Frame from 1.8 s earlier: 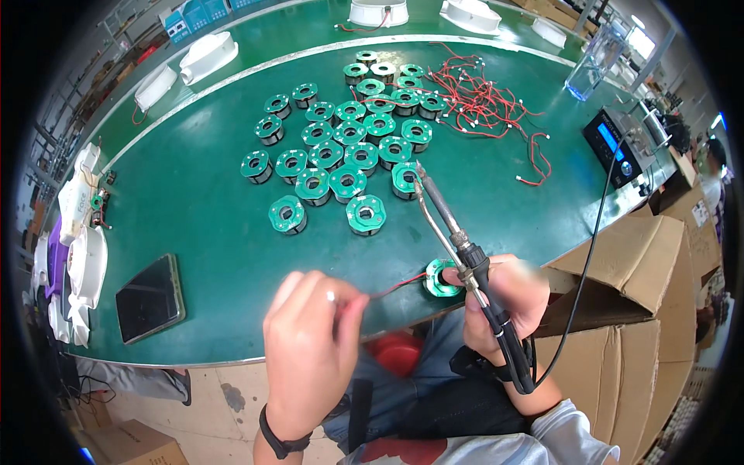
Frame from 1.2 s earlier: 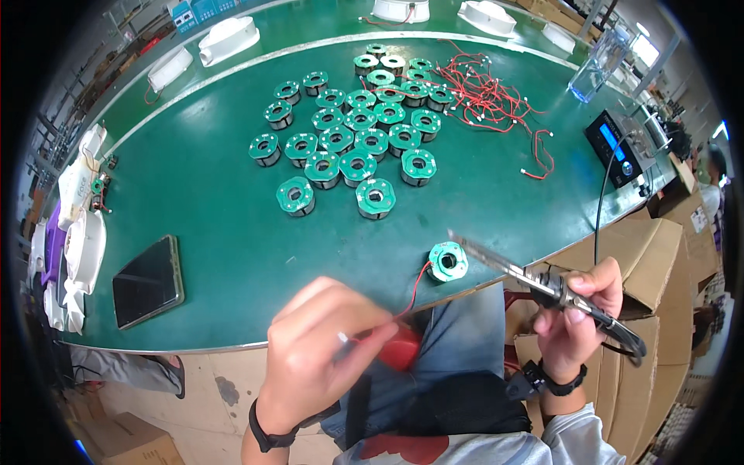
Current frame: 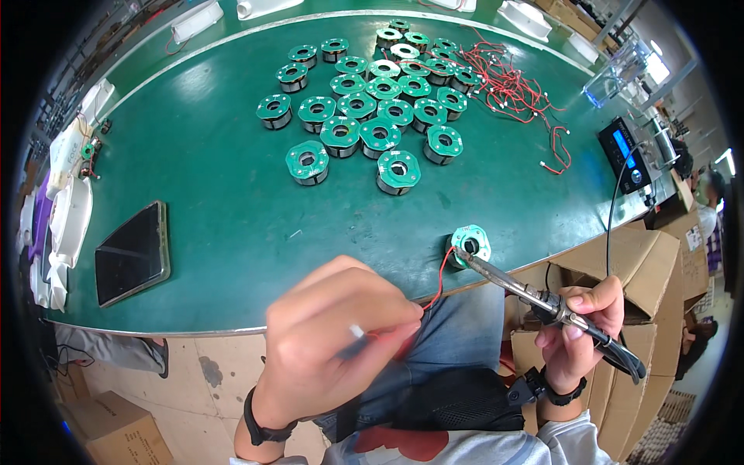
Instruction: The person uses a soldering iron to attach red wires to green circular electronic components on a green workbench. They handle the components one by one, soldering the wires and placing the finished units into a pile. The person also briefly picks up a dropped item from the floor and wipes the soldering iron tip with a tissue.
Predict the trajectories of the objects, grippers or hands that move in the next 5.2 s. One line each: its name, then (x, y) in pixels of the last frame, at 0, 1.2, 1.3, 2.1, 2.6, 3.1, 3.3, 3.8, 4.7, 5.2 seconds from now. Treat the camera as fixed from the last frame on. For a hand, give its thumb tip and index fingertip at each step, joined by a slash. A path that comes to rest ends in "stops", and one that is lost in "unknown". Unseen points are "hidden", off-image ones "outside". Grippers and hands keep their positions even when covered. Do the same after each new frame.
soldering iron: (552, 308) (649, 291) (643, 294) (615, 300) (611, 293) (605, 289) (606, 275) (576, 248) (598, 277) (593, 298)
green circular coil component: hidden hidden hidden hidden hidden hidden hidden hidden (395, 162) (443, 249)
red wire with white connector: hidden hidden hidden hidden hidden hidden hidden hidden (274, 107) (385, 237)
right hand: (572, 319)/(581, 302) (664, 306)/(657, 300) (660, 309)/(653, 302) (632, 310)/(627, 303) (627, 304)/(625, 301) (621, 300)/(618, 293) (617, 289)/(616, 279) (596, 262)/(595, 254) (614, 289)/(611, 279) (610, 310)/(608, 295)

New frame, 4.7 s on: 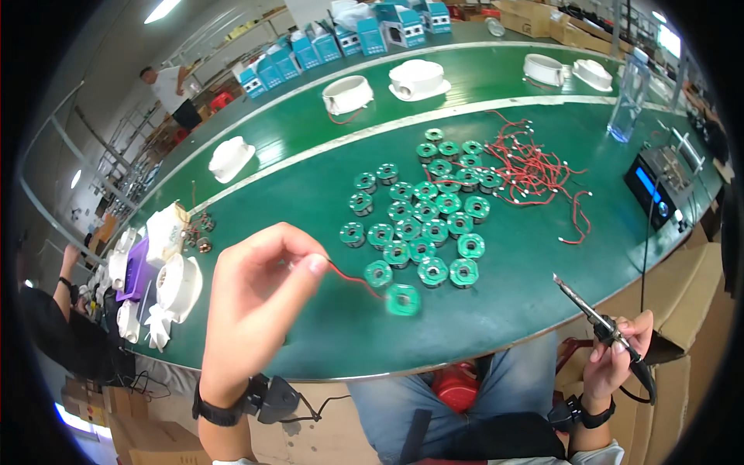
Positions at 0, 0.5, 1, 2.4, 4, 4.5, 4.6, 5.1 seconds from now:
soldering iron: (607, 330) (599, 351) (542, 351) (529, 357) (531, 359) (596, 339) (576, 350) (536, 357)
green circular coil component: (402, 300) (458, 329) (451, 335) (457, 331) (457, 331) (456, 332) (457, 331) (405, 277)
red wire with white connector: (346, 277) (417, 326) (394, 326) (401, 322) (425, 352) (426, 329) (426, 328) (416, 332)
left hand: (321, 263)/(319, 272) (392, 322)/(389, 329) (364, 324)/(366, 327) (372, 320)/(375, 315) (413, 349)/(407, 345) (413, 322)/(409, 326) (411, 326)/(408, 325) (400, 321)/(395, 334)
right hand: (619, 339)/(623, 329) (610, 360)/(617, 344) (557, 357)/(568, 338) (541, 363)/(555, 346) (543, 360)/(555, 348) (613, 343)/(615, 333) (593, 351)/(597, 340) (551, 355)/(560, 344)

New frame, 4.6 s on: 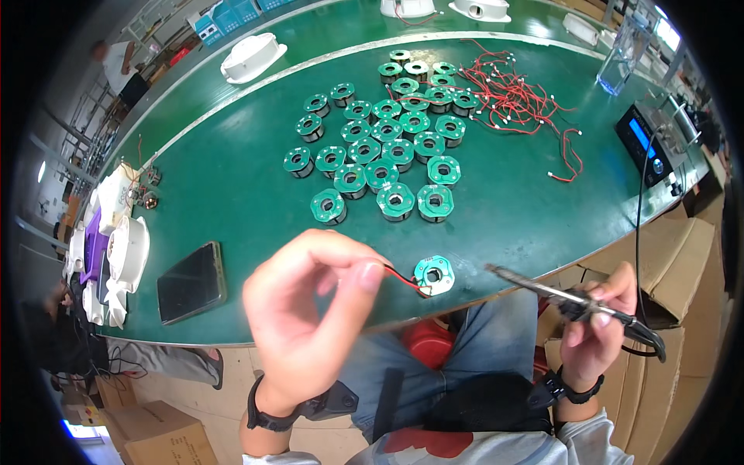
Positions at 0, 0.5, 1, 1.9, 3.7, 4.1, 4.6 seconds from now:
soldering iron: (579, 306) (533, 311) (527, 312) (531, 311) (580, 307) (601, 262) (587, 271)
green circular coil component: (434, 276) (365, 208) stops
red wire with white connector: (393, 271) (379, 277) (376, 276) (370, 275) hidden hidden hidden
left hand: (372, 268)/(369, 267) (355, 261)/(351, 280) unknown
right hand: (601, 308)/(602, 295) (553, 310)/(561, 297) (548, 312)/(558, 299) (556, 311)/(565, 298) (599, 309)/(600, 299) (625, 269)/(624, 272) (613, 279)/(613, 267)

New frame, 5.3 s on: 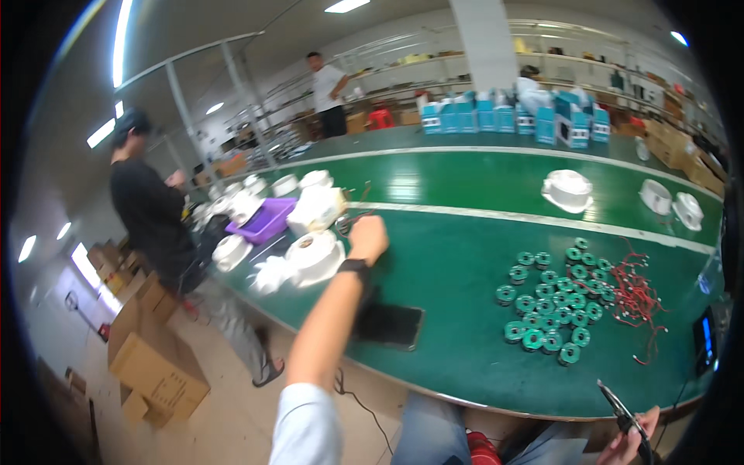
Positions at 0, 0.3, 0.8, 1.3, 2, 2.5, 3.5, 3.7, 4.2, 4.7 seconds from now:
soldering iron: (625, 421) (634, 423) (626, 429) (626, 430) (623, 435) (625, 442) (582, 442) (584, 441) (592, 444) (603, 444)
green circular coil component: hidden hidden (360, 259) (397, 267) (453, 285) (529, 383) (528, 384) (530, 384) (546, 387) (552, 391)
red wire with white connector: hidden hidden hidden hidden (426, 277) (535, 372) (510, 377) (516, 377) (523, 380) (525, 398)
left hand: (375, 231)/(373, 231) (371, 232)/(369, 232) (355, 246)/(355, 248) (380, 236)/(375, 228) (444, 273)/(442, 276) (534, 375)/(528, 374) (519, 374)/(518, 377) (525, 374)/(522, 377) (540, 379)/(532, 387) (538, 392)/(537, 394)
right hand: (635, 422)/(640, 421) (644, 427)/(648, 430) (635, 429)/(642, 424) (636, 432)/(637, 430) (634, 439)/(636, 435) (633, 446)/(638, 440) (580, 449)/(597, 441) (586, 447)/(601, 441) (596, 450)/(607, 446) (612, 446)/(619, 444)

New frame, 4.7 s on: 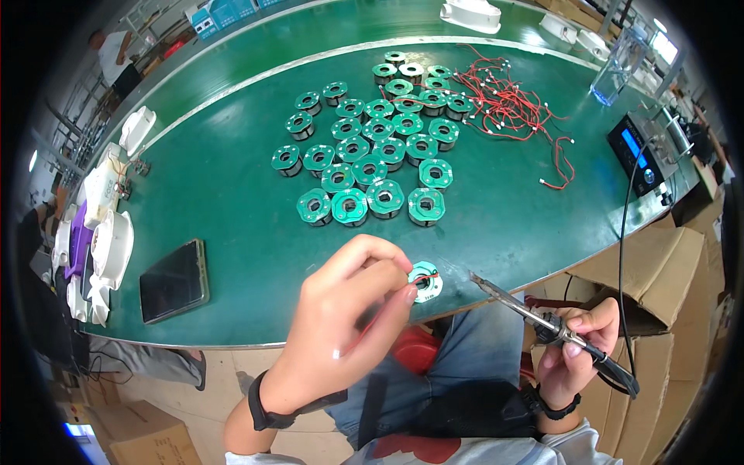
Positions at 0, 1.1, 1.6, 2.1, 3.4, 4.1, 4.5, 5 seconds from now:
soldering iron: (556, 331) (528, 344) (528, 346) (529, 345) (550, 327) (543, 329) (541, 329) (633, 317)
red wire with white connector: (381, 310) (397, 309) (401, 314) (427, 285) (457, 360) (464, 355) (356, 278) (356, 278)
left hand: (400, 292)/(399, 296) (404, 293)/(398, 300) (405, 298)/(398, 305) (407, 295)/(399, 306) (417, 300)/(416, 263) (418, 302)/(414, 267) (431, 328)/(444, 318) (321, 387)/(322, 389)
right hand: (573, 337)/(581, 322) (539, 354)/(558, 338) (540, 356)/(557, 342) (541, 356)/(557, 340) (563, 333)/(579, 321) (558, 333)/(569, 322) (552, 335)/(566, 322) (646, 344)/(648, 329)

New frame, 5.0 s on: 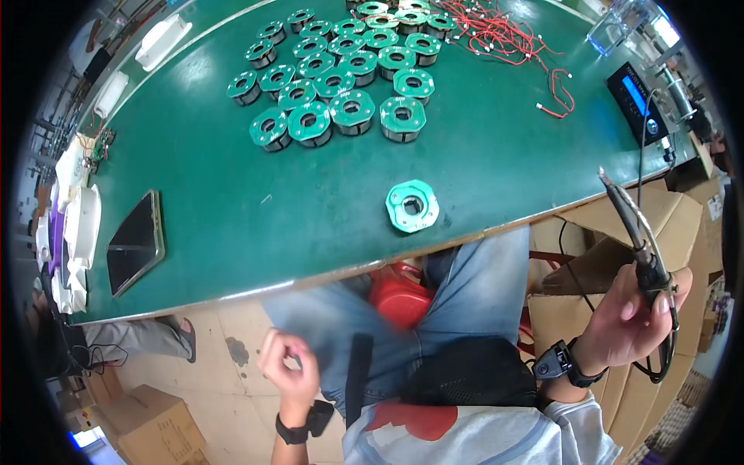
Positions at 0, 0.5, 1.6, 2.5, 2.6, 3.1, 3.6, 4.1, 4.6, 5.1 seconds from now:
soldering iron: (649, 267) (650, 243) (646, 168) hidden hidden hidden hidden hidden (633, 206) (666, 279)
red wire with white connector: (338, 228) (338, 228) (338, 228) (338, 228) (338, 228) (338, 228) (338, 228) (345, 211) (360, 173) (414, 54)
left hand: (300, 347)/(301, 349) (321, 313)/(315, 305) (335, 253)/(334, 248) (289, 246)/(293, 242) (269, 233)/(271, 230) (364, 232)/(363, 226) (381, 217)/(379, 211) (356, 265)/(359, 265) (320, 299)/(318, 293) (519, 111)/(470, 94)
right hand: (665, 300)/(664, 284) (665, 262)/(662, 250) (624, 144)/(637, 129) (627, 118)/(637, 90) (624, 112)/(639, 84) (627, 124)/(648, 91) (660, 116)/(685, 88) (677, 130)/(701, 118) (623, 151)/(629, 149) (670, 281)/(672, 274)

